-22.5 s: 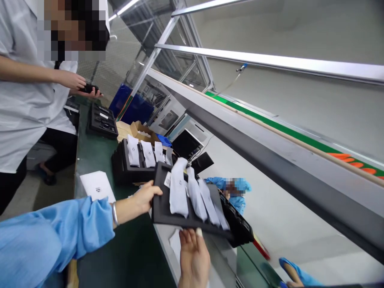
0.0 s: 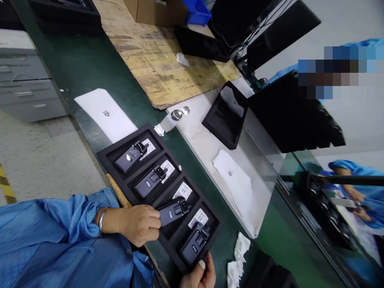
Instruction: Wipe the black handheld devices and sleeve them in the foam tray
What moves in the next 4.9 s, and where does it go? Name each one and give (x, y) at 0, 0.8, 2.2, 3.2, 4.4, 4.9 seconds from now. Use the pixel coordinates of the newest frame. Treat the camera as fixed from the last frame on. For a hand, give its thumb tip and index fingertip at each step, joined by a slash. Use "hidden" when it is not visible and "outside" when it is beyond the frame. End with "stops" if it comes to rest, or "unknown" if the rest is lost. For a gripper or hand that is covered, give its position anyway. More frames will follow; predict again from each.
black foam tray of unsleeved devices: (161, 196) (156, 184) stops
black handheld device: (173, 211) (183, 215) (222, 283) outside outside hidden
black handheld device: (194, 243) (196, 239) (196, 238) (203, 256) (211, 257) (197, 261)
left hand: (152, 233)/(148, 236) (173, 221)/(186, 203) (202, 239)/(200, 217) (179, 245)/(207, 236) (201, 214)/(202, 235) (196, 220)/(203, 244)
right hand: (202, 263)/(211, 253) (187, 240)/(202, 231) (205, 246)/(201, 224) (188, 254)/(212, 240) (221, 260)/(200, 246) (209, 269)/(193, 246)

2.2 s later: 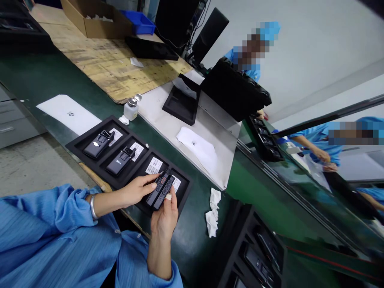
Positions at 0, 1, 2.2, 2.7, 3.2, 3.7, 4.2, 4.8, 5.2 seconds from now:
black foam tray of unsleeved devices: (132, 166) (132, 166) (132, 166) (132, 166) (132, 166) (132, 166) (138, 175) (153, 189) (153, 190)
black handheld device: (157, 188) (163, 193) (154, 213) (144, 228) (162, 211) (159, 171) (121, 171) stops
black handheld device: (164, 193) (169, 202) (173, 198) (164, 205) (181, 196) (174, 180) (191, 205) stops
left hand: (160, 185)/(164, 176) (149, 199)/(166, 184) (159, 170)/(163, 185) (157, 175)/(165, 190) (161, 161)/(161, 162) (167, 165)/(169, 153) (105, 141)/(101, 129) (115, 157)/(117, 148) (125, 169)/(131, 150)
right hand: (170, 194)/(171, 185) (159, 205)/(176, 190) (181, 198)/(168, 197) (173, 207)/(165, 201) (188, 198)/(184, 188) (171, 177)/(185, 171) (156, 183)/(167, 173) (156, 206)/(163, 198) (137, 180)/(149, 169)

